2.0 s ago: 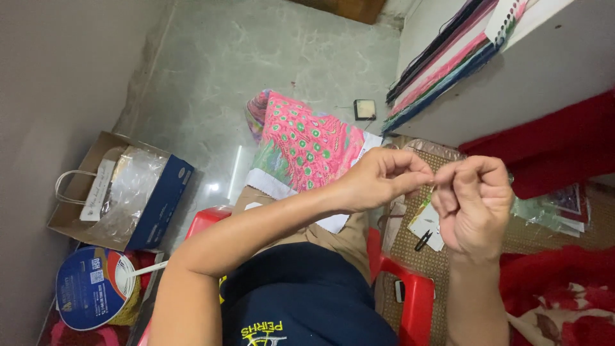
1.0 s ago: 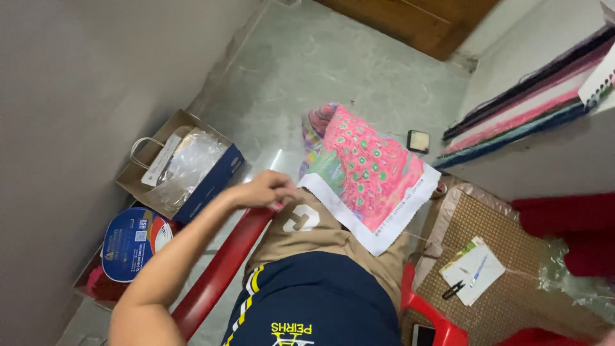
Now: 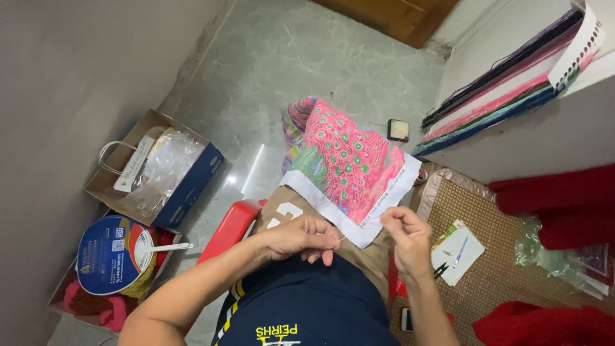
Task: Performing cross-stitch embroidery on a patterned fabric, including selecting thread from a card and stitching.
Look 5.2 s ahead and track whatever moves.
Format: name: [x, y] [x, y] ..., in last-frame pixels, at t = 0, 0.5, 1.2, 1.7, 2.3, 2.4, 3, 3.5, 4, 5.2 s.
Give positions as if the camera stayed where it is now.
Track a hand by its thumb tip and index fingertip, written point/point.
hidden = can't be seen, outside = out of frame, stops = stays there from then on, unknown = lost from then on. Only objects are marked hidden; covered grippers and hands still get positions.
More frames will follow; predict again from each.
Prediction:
pale pink embroidery thread: [359, 228] [362, 235] [363, 226] [357, 235] [356, 234] [352, 234] [346, 239] stops
left hand: [335, 243]/[337, 247] [337, 243]/[340, 247] [333, 251]/[354, 225] [334, 266]/[358, 227] [339, 256]/[356, 231] [342, 246]/[353, 234] [339, 242]/[344, 242] stops
right hand: [381, 216]/[380, 217] [381, 227]/[383, 227] [374, 234]/[373, 223] [363, 242]/[358, 240] [360, 240]/[354, 240] [357, 241]/[351, 241] [351, 246]/[347, 243] stops

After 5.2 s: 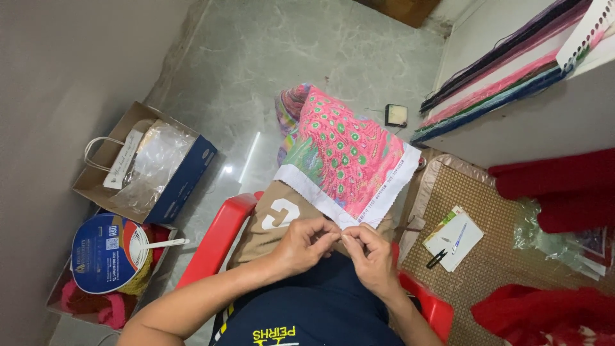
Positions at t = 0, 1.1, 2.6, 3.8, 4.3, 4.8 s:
pale pink embroidery thread: [341, 234] [340, 233] [340, 232] [342, 232] [420, 207] [440, 217]
left hand: [336, 237]/[338, 239] [332, 239]/[337, 235] [334, 232]/[337, 235] [333, 230]/[334, 233] [269, 182]/[274, 176] [425, 219]/[441, 194]
right hand: [346, 240]/[342, 238] [345, 240]/[341, 240] [345, 240]/[340, 240] [348, 240]/[343, 239] [486, 215]/[492, 206] [439, 205]/[442, 194]

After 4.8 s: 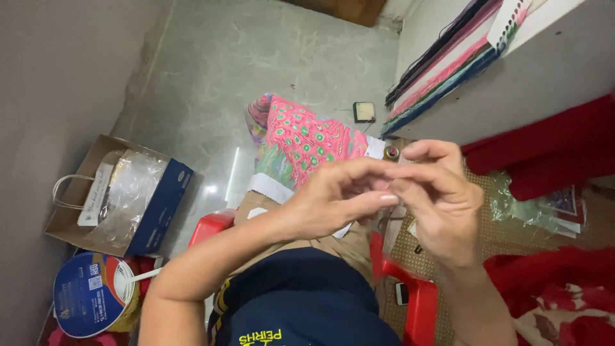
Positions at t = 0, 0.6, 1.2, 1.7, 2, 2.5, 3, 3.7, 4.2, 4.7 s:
pale pink embroidery thread: [396, 197] [391, 171] [353, 194] [352, 201] [350, 203] [348, 202] [351, 203] [349, 203] [350, 207] [344, 214]
left hand: [382, 201]/[394, 175] [172, 175]/[170, 178] [340, 197]/[345, 192] [347, 210]/[348, 207] [348, 210]/[343, 214] [338, 202]/[336, 208] [348, 211]/[346, 211] [343, 225]/[344, 190] [351, 223]/[339, 212] [315, 222]/[314, 218]
right hand: [396, 186]/[395, 175] [571, 161]/[568, 158] [367, 200]/[363, 190] [359, 207]/[355, 200] [357, 208]/[353, 204] [362, 205]/[357, 199] [356, 207]/[353, 204] [360, 205]/[357, 202] [357, 207]/[355, 204] [377, 194]/[373, 192]

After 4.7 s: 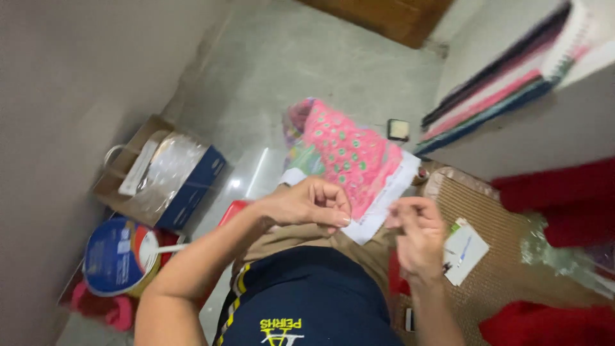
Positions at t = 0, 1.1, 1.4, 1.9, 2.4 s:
pale pink embroidery thread: [370, 220] [387, 218] [392, 231] [388, 237] [399, 235]
left hand: [343, 222]/[342, 219] [281, 195]/[281, 195] [347, 201]/[358, 191] [355, 240]/[358, 236] [356, 221]/[353, 225]
right hand: [404, 206]/[401, 203] [460, 215]/[460, 217] [440, 232]/[439, 231] [460, 239]/[458, 239] [495, 253]/[500, 248]

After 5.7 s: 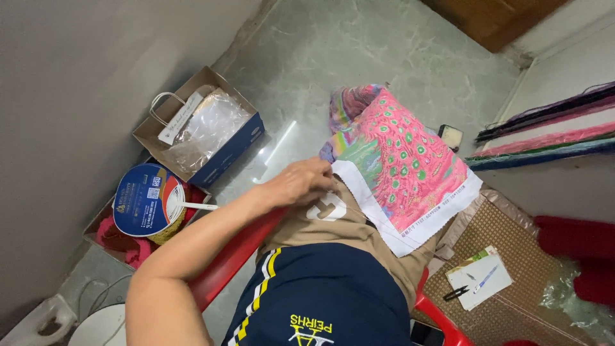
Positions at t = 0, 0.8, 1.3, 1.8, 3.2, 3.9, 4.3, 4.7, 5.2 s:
pale pink embroidery thread: [404, 226] [405, 226] [412, 234] [439, 255] [382, 237] [366, 249] [371, 257] [371, 261] [381, 253]
left hand: [325, 192]/[332, 192] [333, 190]/[329, 191] [339, 190]/[337, 191] [332, 196]/[328, 196] [362, 240]/[362, 239] [361, 252]/[364, 247] [364, 259]/[358, 255] [366, 269]/[357, 261] [364, 265]/[357, 259]

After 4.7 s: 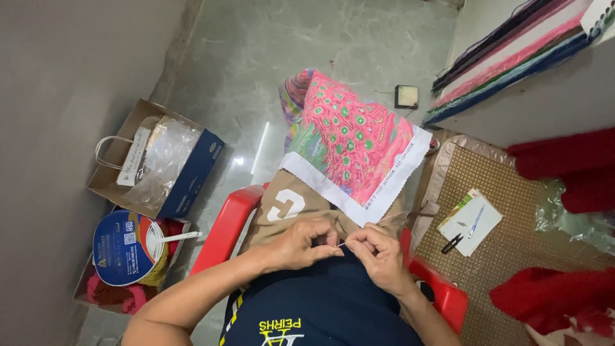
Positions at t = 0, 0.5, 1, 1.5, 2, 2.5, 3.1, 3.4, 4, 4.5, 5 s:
pale pink embroidery thread: [343, 244] [350, 233] [349, 229] [342, 233] [359, 240] [388, 248] [380, 238] [376, 234] [360, 245] [354, 251] [352, 253]
left hand: [339, 254]/[328, 248] [337, 250]/[328, 246] [328, 235]/[316, 231] [318, 229]/[329, 224] [327, 209]/[333, 196] [365, 328]/[395, 306] [360, 255]/[362, 259] [356, 249]/[357, 254] [352, 245]/[361, 238] [347, 255]/[337, 252] [345, 266]/[331, 263]
right hand: [351, 244]/[349, 247] [368, 230]/[364, 231] [364, 233]/[363, 234] [358, 243]/[356, 248] [374, 247]/[372, 251] [394, 256]/[393, 253] [399, 230]/[396, 230] [397, 226]/[395, 226] [359, 258]/[358, 262] [365, 256]/[362, 259] [358, 253]/[357, 257]

